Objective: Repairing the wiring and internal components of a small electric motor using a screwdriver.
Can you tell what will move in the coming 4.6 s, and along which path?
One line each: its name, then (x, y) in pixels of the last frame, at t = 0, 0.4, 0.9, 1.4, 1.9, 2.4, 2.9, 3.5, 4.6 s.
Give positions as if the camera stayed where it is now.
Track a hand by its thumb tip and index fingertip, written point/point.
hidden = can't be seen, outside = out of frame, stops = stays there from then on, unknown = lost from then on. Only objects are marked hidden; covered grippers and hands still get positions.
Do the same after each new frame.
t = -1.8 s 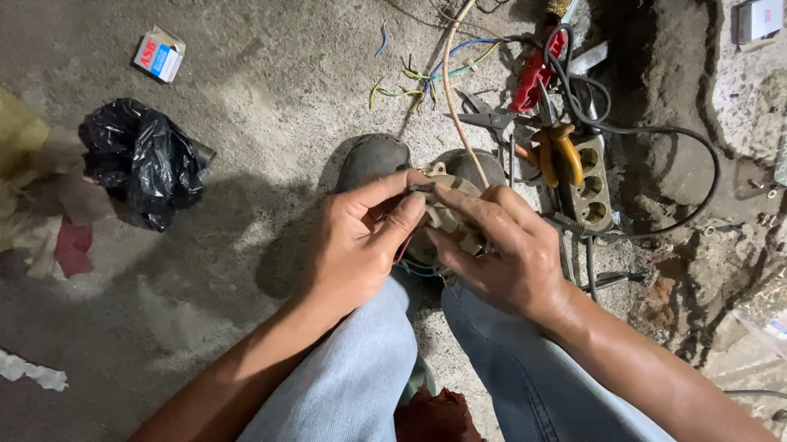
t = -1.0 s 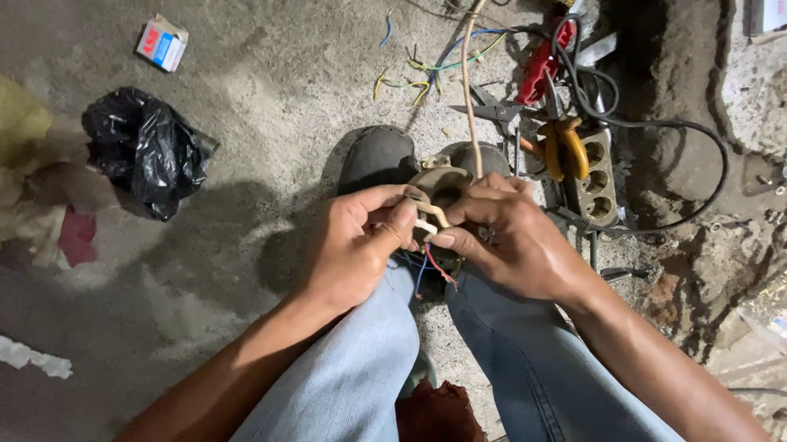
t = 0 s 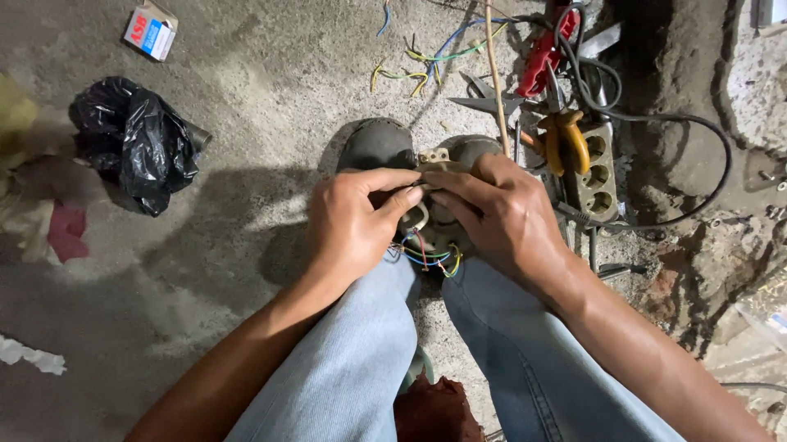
beige power cable: (500, 110) (495, 111) (482, 111) (477, 141) (482, 144) (476, 148) (467, 152) stops
small metal cable clamp: (421, 183) (418, 180) (410, 191) (417, 218) (428, 227) hidden hidden (430, 237) (433, 243)
left hand: (419, 190)/(416, 176) (414, 184)/(413, 174) (409, 199)/(401, 189) (416, 226)/(408, 224) (428, 233)/(416, 230) (421, 240)/(418, 207) (418, 236)/(425, 245) (425, 247)/(425, 243) (421, 249)/(435, 245)
right hand: (440, 195)/(431, 172) (434, 191)/(428, 176) (437, 191)/(434, 174) (454, 294)/(446, 260) (427, 283)/(435, 242) (439, 277)/(445, 233) (440, 262)/(438, 241) (481, 248)/(477, 231) (526, 232)/(521, 216)

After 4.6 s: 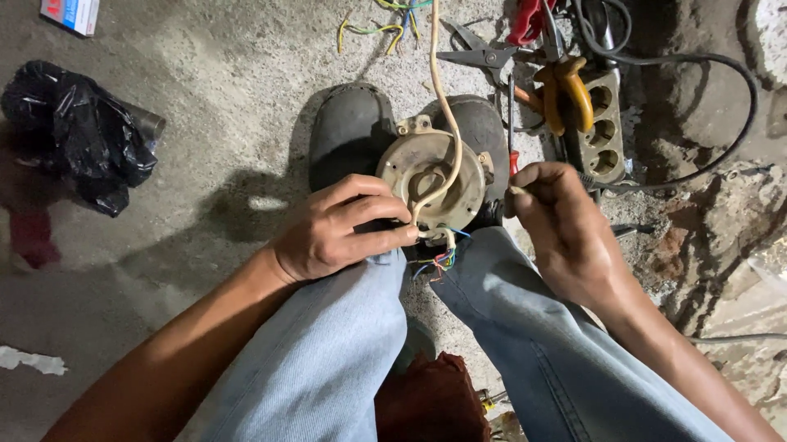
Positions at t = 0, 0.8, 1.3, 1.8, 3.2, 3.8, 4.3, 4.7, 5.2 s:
small metal screw: (516, 190) (432, 225) (418, 237) (415, 242) hidden hidden hidden hidden hidden
left hand: (403, 235)/(418, 230) (404, 232)/(419, 229) (397, 234)/(412, 232) (406, 237)/(404, 229) (416, 246)/(414, 237) (419, 230)/(413, 247) (421, 229)/(415, 238) (422, 237)/(420, 236) (418, 246)/(418, 239)
right hand: (522, 204)/(516, 187) (447, 229)/(435, 213) (455, 211)/(417, 223) (461, 229)/(418, 241) (428, 225)/(444, 223) (432, 224)/(442, 217) (482, 254)/(476, 120) (427, 250)/(442, 128) (427, 244)/(459, 139)

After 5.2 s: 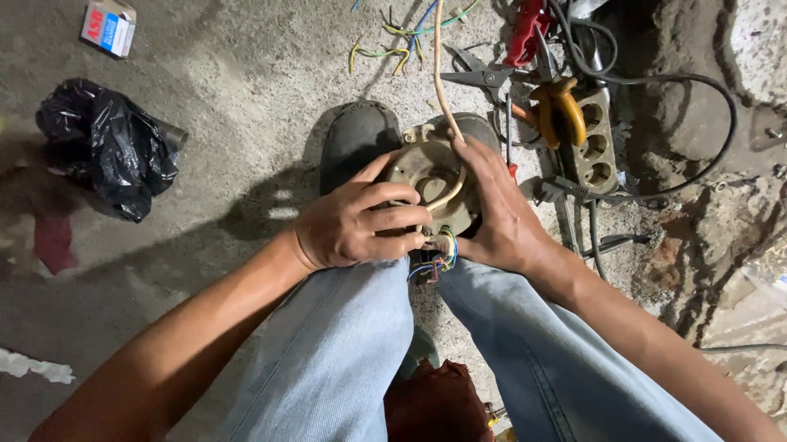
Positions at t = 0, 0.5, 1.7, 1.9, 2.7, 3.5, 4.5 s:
beige power cable: (450, 119) (450, 121) (451, 119) (452, 121) (448, 121) (445, 121) (433, 118)
red-handled screwdriver: (509, 157) (509, 157) (509, 157) (507, 160) (324, 298) (346, 309) hidden
left hand: (421, 249)/(421, 242) (417, 246)/(421, 237) (424, 235)/(414, 235) (425, 235)/(415, 234) (420, 232)/(406, 235) (415, 237)/(418, 225) (410, 270)/(418, 230)
right hand: (429, 248)/(457, 149) (448, 273)/(438, 248) (521, 173)/(526, 161) (537, 197)/(529, 162) (569, 310)/(540, 253) (520, 353)/(487, 345) (478, 366)/(412, 359)

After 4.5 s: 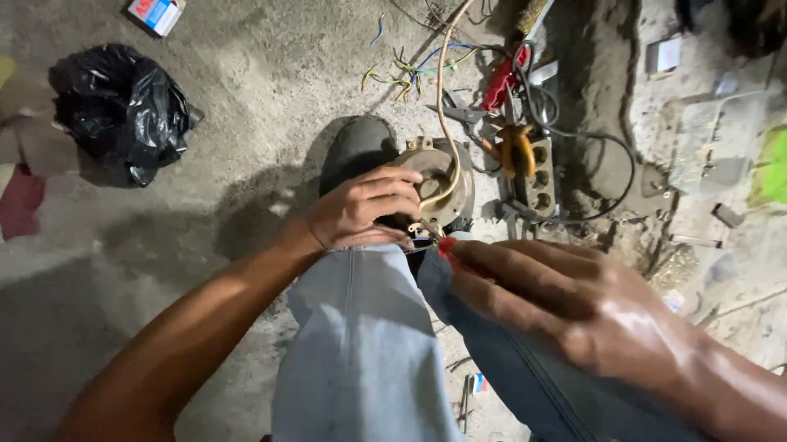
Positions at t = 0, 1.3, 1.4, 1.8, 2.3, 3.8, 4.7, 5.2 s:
beige power cable: (444, 128) (448, 125) (450, 126) (452, 128) (451, 130) (450, 129) (459, 130) (460, 136)
red-handled screwdriver: (448, 248) (458, 230) (459, 230) (454, 233) (579, 257) (530, 205) (552, 254) (539, 245)
left hand: (411, 248)/(420, 216) (408, 224)/(411, 213) (397, 213)/(413, 213) (413, 237)/(422, 215) (409, 222)/(410, 213) (419, 220)/(402, 217) (426, 235)/(403, 214) (426, 232)/(403, 218)
right hand: (485, 295)/(451, 272) (491, 290)/(468, 253) (497, 296)/(470, 254) (482, 298)/(457, 281) (436, 261)/(437, 207) (432, 244)/(432, 223) (492, 266)/(518, 241) (491, 265)/(501, 251)

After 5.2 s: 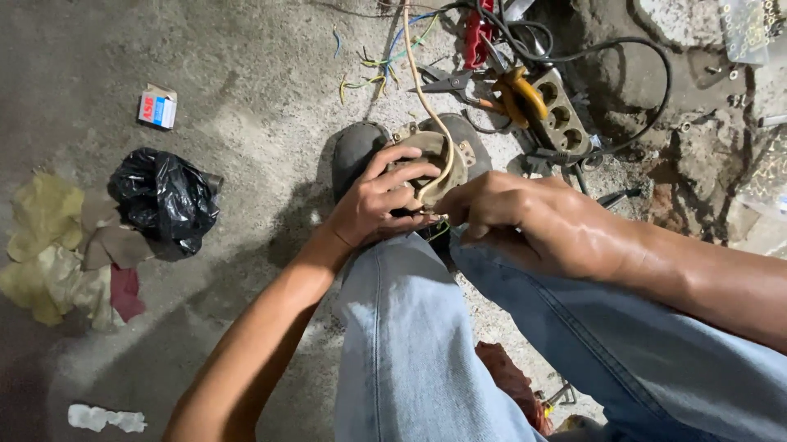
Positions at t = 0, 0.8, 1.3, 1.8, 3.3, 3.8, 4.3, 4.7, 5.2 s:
red-handled screwdriver: (443, 217) hidden hidden (415, 192) hidden (434, 214) (442, 203) (426, 213) (422, 215)
left hand: (428, 218)/(406, 211) (432, 222)/(410, 210) (427, 234)/(418, 211) (430, 215)/(429, 197) (435, 209)/(423, 161) (435, 209)/(416, 202) (438, 205)/(415, 199) (441, 205)/(416, 198) (441, 204)/(415, 205)
right hand: (473, 237)/(469, 222) (478, 259)/(478, 235) (508, 248)/(448, 224) (486, 226)/(447, 195) (462, 224)/(455, 194) (484, 228)/(503, 232) (475, 197)/(499, 208) (490, 222)/(511, 234) (472, 235)/(484, 248)

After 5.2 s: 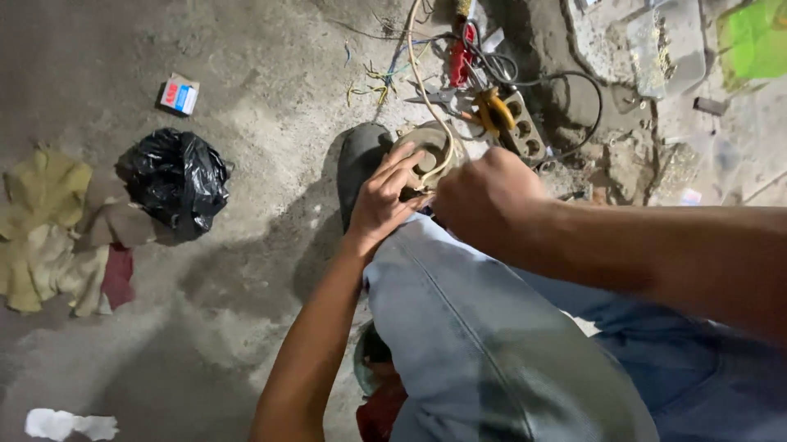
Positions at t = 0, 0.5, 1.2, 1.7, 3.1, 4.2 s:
red-handled screwdriver: (429, 190) hidden hidden hidden (450, 184) (449, 187)
left hand: (438, 189)/(418, 189) (431, 186)/(417, 187) (439, 196)/(416, 188) (432, 188)/(424, 164) (437, 190)/(418, 183) (439, 190)/(422, 171)
right hand: (470, 205)/(479, 216) (458, 200)/(465, 214) (464, 197)/(464, 200) (468, 187)/(476, 191) (495, 185)/(502, 184) (476, 208)/(492, 202)

